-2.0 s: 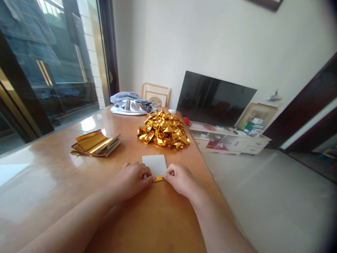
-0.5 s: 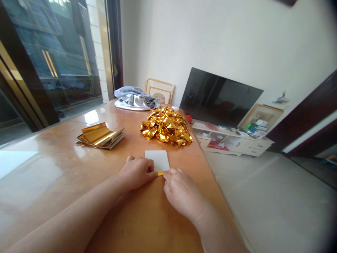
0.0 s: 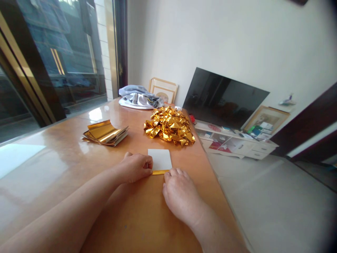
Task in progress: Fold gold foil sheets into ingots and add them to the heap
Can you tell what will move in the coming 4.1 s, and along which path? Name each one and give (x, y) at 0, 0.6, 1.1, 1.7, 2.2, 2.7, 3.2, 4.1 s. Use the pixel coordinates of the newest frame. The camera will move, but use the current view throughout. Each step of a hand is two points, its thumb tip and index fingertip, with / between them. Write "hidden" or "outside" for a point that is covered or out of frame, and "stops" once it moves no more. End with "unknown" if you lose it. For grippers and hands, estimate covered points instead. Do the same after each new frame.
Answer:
gold foil sheet with white back: (160, 162) (160, 161) (159, 161) (160, 161) (160, 161) (166, 153) (157, 145) (162, 159)
left hand: (151, 171)/(149, 171) (149, 172)/(153, 174) (148, 171)/(154, 174) (148, 172)/(153, 174) (148, 172)/(153, 174) (154, 153)/(151, 155) (156, 156)/(154, 156) (156, 172)/(157, 174)
right hand: (167, 183)/(165, 181) (166, 185)/(160, 182) (163, 188)/(150, 177) (180, 179)/(172, 179) (173, 171)/(172, 171) (174, 163)/(174, 164) (171, 162)/(170, 163) (170, 175)/(167, 176)

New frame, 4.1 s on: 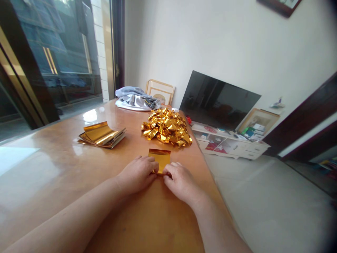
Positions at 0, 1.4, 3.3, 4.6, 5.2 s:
left hand: (155, 174)/(155, 175) (148, 169)/(150, 169) (155, 175)/(160, 177) unknown
right hand: (168, 176)/(165, 178) (167, 170)/(167, 169) (173, 168)/(170, 168) (158, 186)/(159, 170) (146, 190)/(150, 173)

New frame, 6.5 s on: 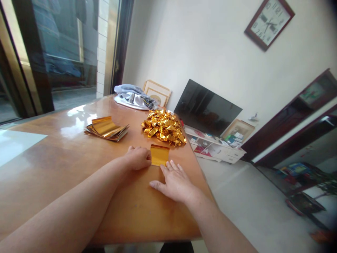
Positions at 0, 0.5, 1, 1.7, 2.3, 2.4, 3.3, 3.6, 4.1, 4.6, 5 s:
gold foil sheet with white back: (160, 155) (160, 156) (160, 156) (167, 149) (168, 159) (168, 160) (159, 160) stops
left hand: (150, 162)/(148, 162) (150, 162)/(149, 163) (150, 161)/(149, 162) (161, 154)/(161, 152) (156, 163)/(158, 163) (155, 164)/(157, 165) (153, 168)/(153, 170) (149, 166)/(151, 169) (149, 162)/(148, 164) stops
right hand: (151, 183)/(161, 165) (167, 172)/(170, 169) (166, 164)/(165, 166) (165, 155)/(163, 158) (182, 148)/(177, 148) (182, 148)/(179, 147) (165, 170)/(163, 171) (165, 167)/(161, 169) (165, 164)/(165, 167) stops

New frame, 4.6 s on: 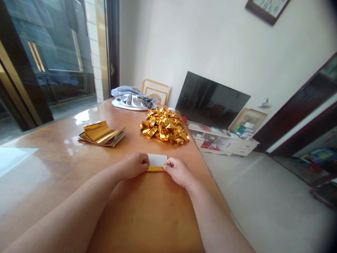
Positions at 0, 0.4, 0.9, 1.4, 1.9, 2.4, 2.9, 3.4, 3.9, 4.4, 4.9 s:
left hand: (145, 168)/(147, 169) (145, 169)/(147, 169) (146, 169)/(147, 169) (146, 169)/(150, 171) (151, 170)/(155, 175) (152, 173)/(155, 179) (156, 174)/(155, 179) (155, 175)/(156, 179) (156, 174)/(157, 178) (155, 175)/(159, 178) (143, 172)/(145, 178)
right hand: (165, 167)/(165, 170) (165, 167)/(166, 169) (165, 168)/(166, 169) (165, 168)/(166, 169) (165, 169)/(166, 169) (166, 169)/(166, 170) (168, 168)/(166, 165) (174, 166)/(170, 165) (172, 182)/(167, 173) (165, 180)/(160, 171) (161, 184)/(156, 171)

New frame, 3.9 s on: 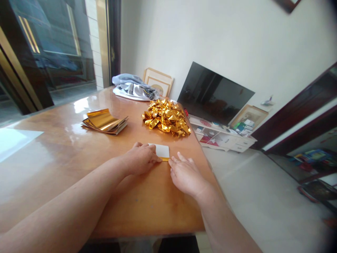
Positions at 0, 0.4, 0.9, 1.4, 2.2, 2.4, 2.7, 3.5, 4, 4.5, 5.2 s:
gold foil sheet with white back: (161, 153) (161, 151) (158, 153) (156, 153) (157, 152) (157, 153) (157, 152) (158, 152) (159, 152) (158, 151) (168, 141)
left hand: (158, 162)/(159, 166) (158, 163)/(161, 166) (146, 159)/(148, 165) (142, 157)/(145, 159) (149, 156)/(144, 157) (149, 157)/(144, 157) (147, 157)/(144, 158) (147, 156)/(143, 157) (148, 155)/(144, 156) (148, 155)/(145, 154) (158, 135)/(151, 143)
right hand: (173, 170)/(168, 162) (167, 167)/(162, 159) (162, 171)/(158, 160) (160, 173)/(150, 158) (159, 173)/(149, 159) (158, 172)/(150, 160) (159, 171)/(155, 162) (175, 166)/(167, 162) (176, 162)/(173, 167) (169, 157)/(168, 154) (173, 148)/(174, 149)

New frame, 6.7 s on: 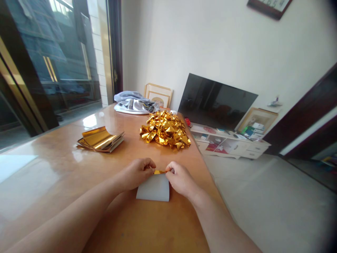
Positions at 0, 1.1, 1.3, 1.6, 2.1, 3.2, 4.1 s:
gold foil sheet with white back: (154, 185) (159, 183) (160, 183) (159, 182) (160, 179) (160, 175) (158, 175)
left hand: (155, 170)/(155, 171) (151, 179)/(152, 183) (151, 179)/(152, 184) (155, 191)/(154, 185) (158, 196)/(156, 185) (152, 175)/(155, 175) (149, 176)/(152, 176)
right hand: (169, 174)/(167, 174) (168, 171)/(167, 172) (171, 171)/(169, 169) (173, 192)/(169, 187) (171, 188)/(168, 188) (168, 172)/(172, 177) (161, 188)/(162, 184)

